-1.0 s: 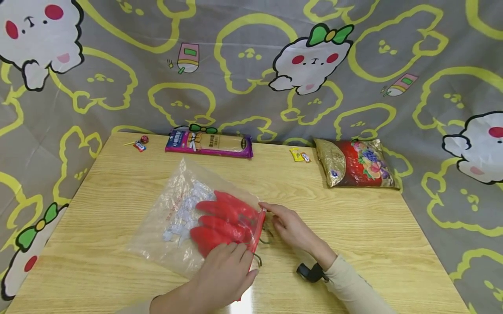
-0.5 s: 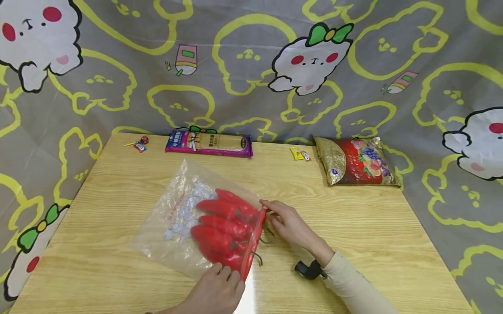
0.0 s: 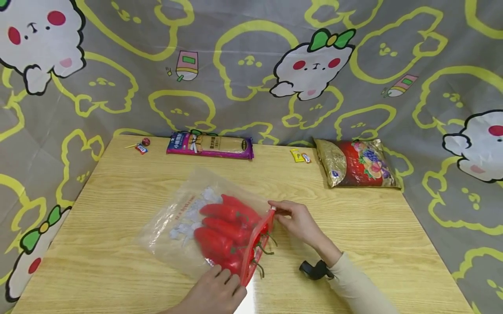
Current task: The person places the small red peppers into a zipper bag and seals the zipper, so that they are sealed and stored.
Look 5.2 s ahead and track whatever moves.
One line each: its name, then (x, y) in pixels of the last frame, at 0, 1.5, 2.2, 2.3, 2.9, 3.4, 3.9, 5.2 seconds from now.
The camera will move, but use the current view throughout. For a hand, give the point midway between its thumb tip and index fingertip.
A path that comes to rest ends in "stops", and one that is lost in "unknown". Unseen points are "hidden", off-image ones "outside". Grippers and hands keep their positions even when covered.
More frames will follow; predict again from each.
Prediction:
clear zipper bag of red peppers: (212, 227) (244, 208) stops
left hand: (248, 293) (189, 169) (191, 164) (201, 163) (319, 181) (319, 178) (309, 174) (267, 170)
right hand: (280, 208) (328, 171) (330, 174) (330, 175) (332, 177) (329, 178) (330, 175) (325, 173)

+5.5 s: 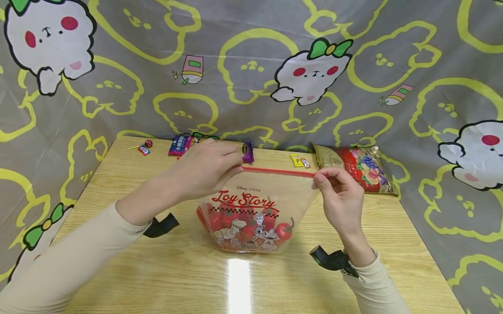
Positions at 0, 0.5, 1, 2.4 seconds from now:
clear zipper bag of red peppers: (246, 210) (247, 210) (247, 210) (257, 233)
left hand: (248, 171) (224, 168) (202, 164) (213, 196)
right hand: (324, 176) (326, 175) (326, 175) (295, 193)

